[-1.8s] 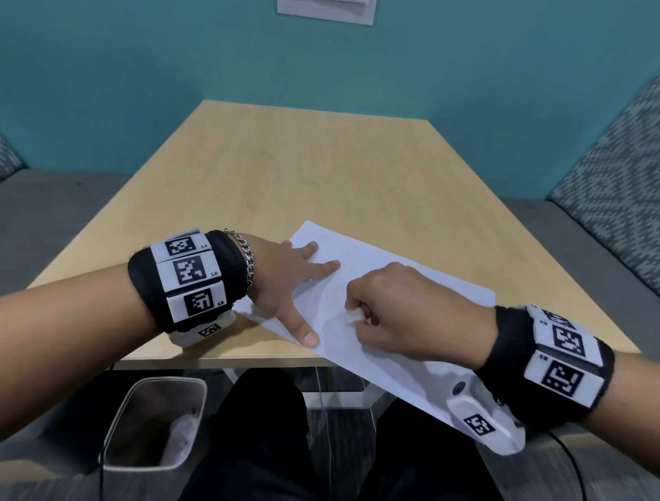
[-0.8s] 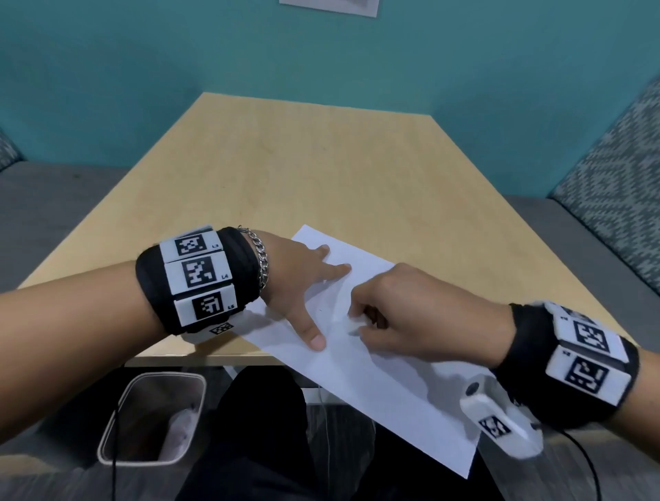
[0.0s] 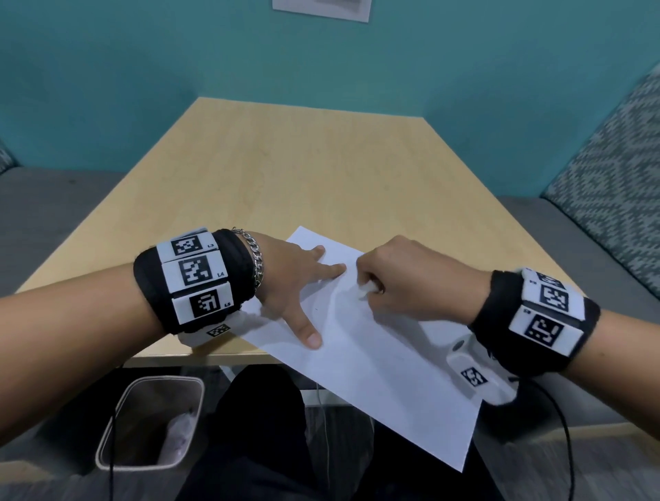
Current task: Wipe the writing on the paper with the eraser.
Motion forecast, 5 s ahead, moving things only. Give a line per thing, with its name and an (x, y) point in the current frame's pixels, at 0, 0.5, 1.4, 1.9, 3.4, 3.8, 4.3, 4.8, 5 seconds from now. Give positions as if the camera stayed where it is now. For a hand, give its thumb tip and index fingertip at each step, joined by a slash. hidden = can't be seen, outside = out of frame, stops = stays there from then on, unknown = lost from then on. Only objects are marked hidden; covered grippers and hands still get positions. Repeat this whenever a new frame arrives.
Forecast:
white sheet of paper: (363, 331) (366, 334) (359, 336) (360, 337) (365, 334) (367, 335) (366, 335) (373, 334) (376, 335)
small white eraser: (366, 289) (396, 307) (361, 293) (360, 283) (397, 276) (384, 274) (372, 281) (411, 303) (415, 303)
left hand: (314, 346)/(341, 262) (319, 335)/(341, 257) (317, 341)/(346, 258) (314, 341)/(346, 261) (321, 326)/(359, 259) (321, 326)/(361, 259) (321, 328)/(364, 265) (331, 288)/(343, 248) (311, 292)/(311, 291)
right hand: (378, 294)/(375, 291) (407, 310)/(404, 305) (369, 299)/(371, 294) (371, 284)/(368, 282) (404, 282)/(400, 277) (393, 280)/(385, 276) (381, 286)/(373, 284) (418, 303)/(408, 304) (420, 304)/(412, 306)

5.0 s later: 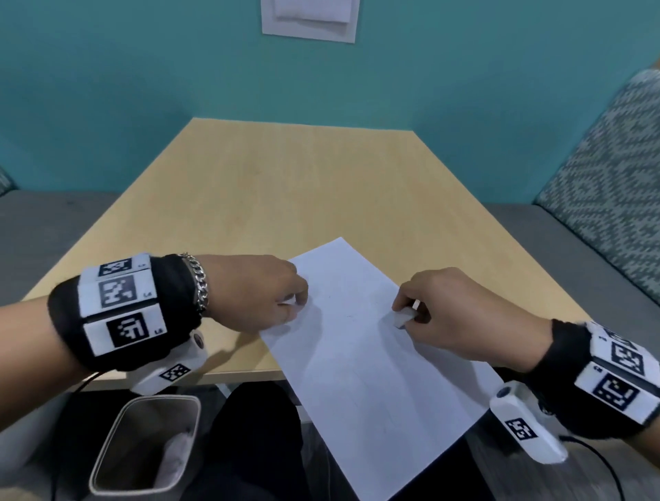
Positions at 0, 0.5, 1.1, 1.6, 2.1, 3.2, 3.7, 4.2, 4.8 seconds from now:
small white eraser: (403, 316) (409, 332) (331, 321) (349, 317) (343, 334) (334, 333) (331, 314) (354, 314) (388, 339)
left hand: (299, 308)/(301, 306) (315, 313)/(317, 293) (298, 352)/(326, 283) (298, 351)/(325, 275) (297, 353)/(325, 276) (310, 360)/(327, 279) (310, 362)/(318, 285) (308, 359)/(321, 275) (318, 372)/(339, 283)
right hand: (408, 317)/(400, 318) (411, 335)/(417, 333) (336, 326)/(324, 318) (352, 322)/(345, 319) (347, 335)/(348, 337) (336, 334)/(327, 331) (331, 317)/(321, 308) (360, 315)/(345, 307) (394, 338)/(388, 336)

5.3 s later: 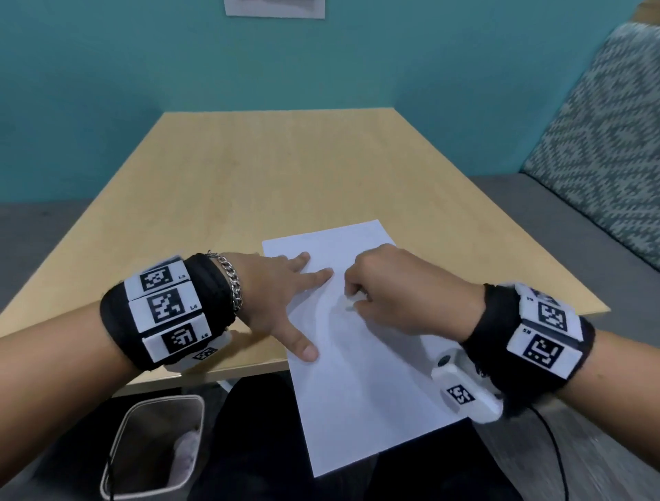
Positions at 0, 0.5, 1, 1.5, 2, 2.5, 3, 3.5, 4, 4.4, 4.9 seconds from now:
white sheet of paper: (361, 324) (360, 323) (358, 323) (358, 323) (371, 325) (371, 322) (370, 320) (369, 319) (373, 321) (364, 323) (342, 335)
small white eraser: (354, 301) (354, 309) (374, 296) (336, 314) (413, 306) (387, 281) (377, 293) (385, 275) (376, 284) (402, 277) (387, 293)
left hand: (314, 359)/(329, 268) (320, 361)/(332, 267) (322, 361)/(332, 267) (322, 362)/(335, 272) (333, 340)/(321, 281) (337, 343)/(357, 260) (338, 344)/(358, 260) (338, 344)/(357, 259) (337, 343)/(356, 259) (323, 343)/(355, 261) (336, 343)/(362, 264)
right hand: (360, 300)/(352, 300) (360, 309)/(357, 310) (387, 296)/(388, 297) (347, 309)/(343, 313) (416, 306)/(408, 297) (390, 285)/(386, 280) (389, 297)/(392, 299) (396, 276)/(394, 280) (388, 288)/(389, 291) (406, 283)/(397, 277) (392, 295)/(384, 288)

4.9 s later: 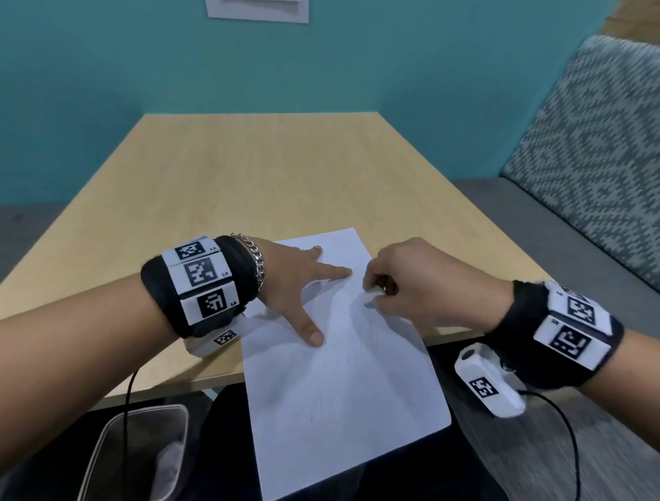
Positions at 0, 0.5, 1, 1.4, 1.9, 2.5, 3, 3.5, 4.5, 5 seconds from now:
white sheet of paper: (328, 339) (328, 338) (329, 338) (330, 335) (324, 339) (325, 339) (324, 332) (338, 298) (338, 282) (340, 281)
small white eraser: (372, 295) (365, 301) (369, 289) (371, 290) (379, 303) (384, 308) (399, 327) (383, 324) (302, 295) (297, 282)
left hand: (322, 347)/(347, 267) (320, 347)/(344, 265) (319, 346)/(345, 263) (318, 346)/(346, 264) (350, 350)/(361, 264) (346, 341)/(352, 255) (266, 320)/(276, 310) (272, 313)/(286, 279) (294, 353)/(283, 257) (294, 353)/(284, 258)
right hand: (376, 297)/(369, 291) (375, 301)/(369, 304) (379, 289)/(370, 294) (380, 292)/(373, 297) (382, 305)/(371, 299) (390, 306)/(375, 299) (405, 336)/(389, 318) (387, 336)/(374, 318) (307, 293)/(294, 288) (302, 282)/(289, 280)

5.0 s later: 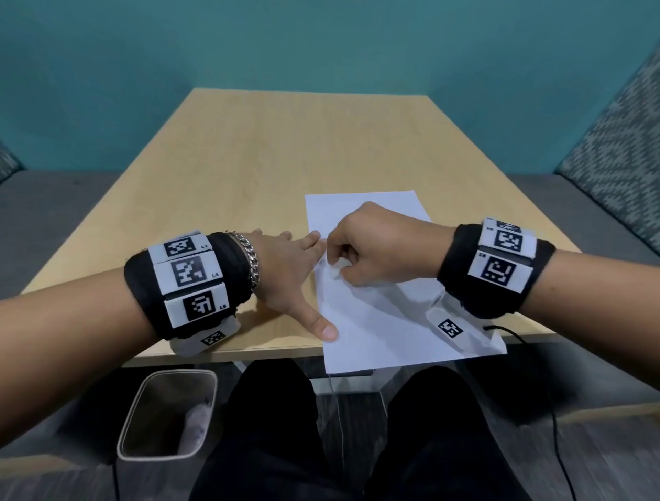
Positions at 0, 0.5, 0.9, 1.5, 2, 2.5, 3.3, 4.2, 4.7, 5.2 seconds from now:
small white eraser: (339, 265) (352, 305) (353, 308) (362, 316) (366, 304) (348, 298) (376, 266) (351, 274) (351, 268) (359, 294)
left hand: (333, 337)/(325, 240) (334, 335)/(323, 238) (333, 336)/(324, 238) (335, 337)/(331, 241) (335, 336)/(331, 240) (335, 337)/(333, 243) (341, 330)/(335, 240) (340, 336)/(339, 241) stops
right hand: (346, 267)/(331, 263) (358, 307)/(342, 302) (357, 312)/(342, 304) (365, 317)/(352, 313) (369, 311)/(359, 302) (353, 301)/(338, 293) (383, 264)/(374, 262) (355, 273)/(343, 268) (357, 268)/(342, 264) (359, 293)/(347, 292)

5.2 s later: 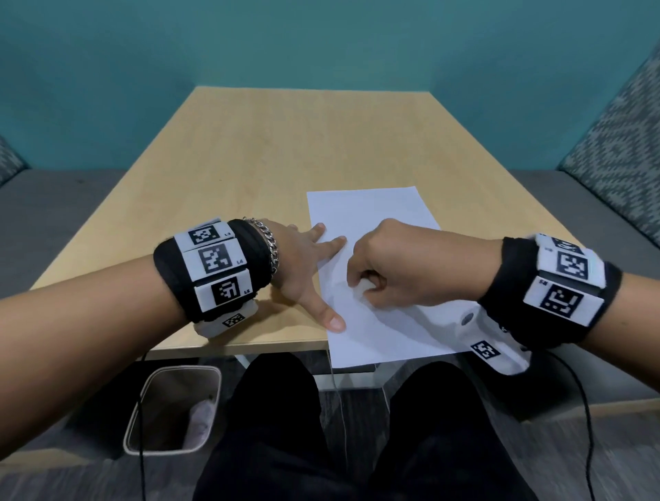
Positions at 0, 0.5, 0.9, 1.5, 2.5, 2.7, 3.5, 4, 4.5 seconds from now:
small white eraser: (362, 288) (369, 271) (374, 293) (426, 323) (372, 265) (364, 279) (382, 266) (383, 286) (384, 264)
left hand: (344, 330)/(343, 236) (344, 330)/(344, 236) (342, 330)/(344, 237) (347, 314)/(342, 246) (348, 315)/(358, 238) (346, 317)/(356, 246) (351, 318)/(360, 238) stops
right hand: (362, 287)/(351, 287) (371, 273)/(359, 273) (376, 292)/(367, 290) (425, 324)/(416, 315) (378, 267)/(369, 267) (368, 281)/(359, 277) (389, 272)/(380, 271) (391, 287)/(382, 288) (391, 264)/(382, 264)

